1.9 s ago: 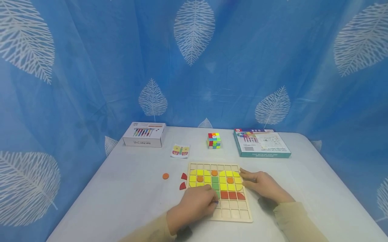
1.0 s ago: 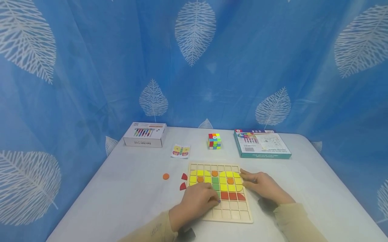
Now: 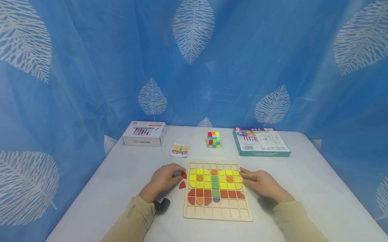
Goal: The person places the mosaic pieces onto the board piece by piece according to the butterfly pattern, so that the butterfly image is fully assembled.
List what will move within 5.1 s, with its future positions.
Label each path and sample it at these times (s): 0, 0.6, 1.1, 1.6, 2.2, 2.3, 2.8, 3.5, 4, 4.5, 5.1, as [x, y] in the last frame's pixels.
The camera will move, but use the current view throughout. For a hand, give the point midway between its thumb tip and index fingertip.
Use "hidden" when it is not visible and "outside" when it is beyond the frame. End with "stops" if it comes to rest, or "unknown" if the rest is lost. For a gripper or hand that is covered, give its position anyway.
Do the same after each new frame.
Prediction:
left hand: [185, 176] [182, 174] [185, 179] [184, 179] [184, 179] [184, 178] [184, 180] [185, 178] [185, 177] [216, 198] [231, 209]

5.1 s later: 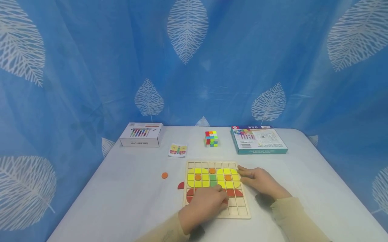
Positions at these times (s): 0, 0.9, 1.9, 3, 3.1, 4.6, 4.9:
orange round mosaic piece: [164, 175] [164, 175] [164, 175] [168, 174] [174, 175] hidden [233, 201]
left hand: [229, 208] [227, 208] [210, 184] [170, 177] [177, 179] [235, 207] [234, 206]

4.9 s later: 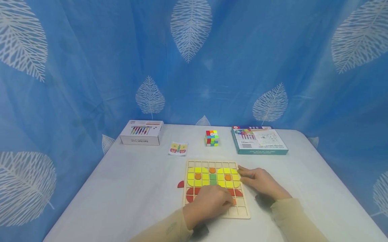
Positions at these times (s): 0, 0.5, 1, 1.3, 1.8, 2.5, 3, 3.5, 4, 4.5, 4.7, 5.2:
red quarter-circle mosaic piece: [181, 184] [181, 184] [181, 184] [181, 184] [177, 181] [177, 182] [175, 180] [200, 188] hidden hidden hidden hidden
left hand: [234, 206] [232, 200] [181, 182] [184, 188] [180, 185] [181, 186] [178, 183] [203, 191] [240, 206] [246, 208] [244, 209] unknown

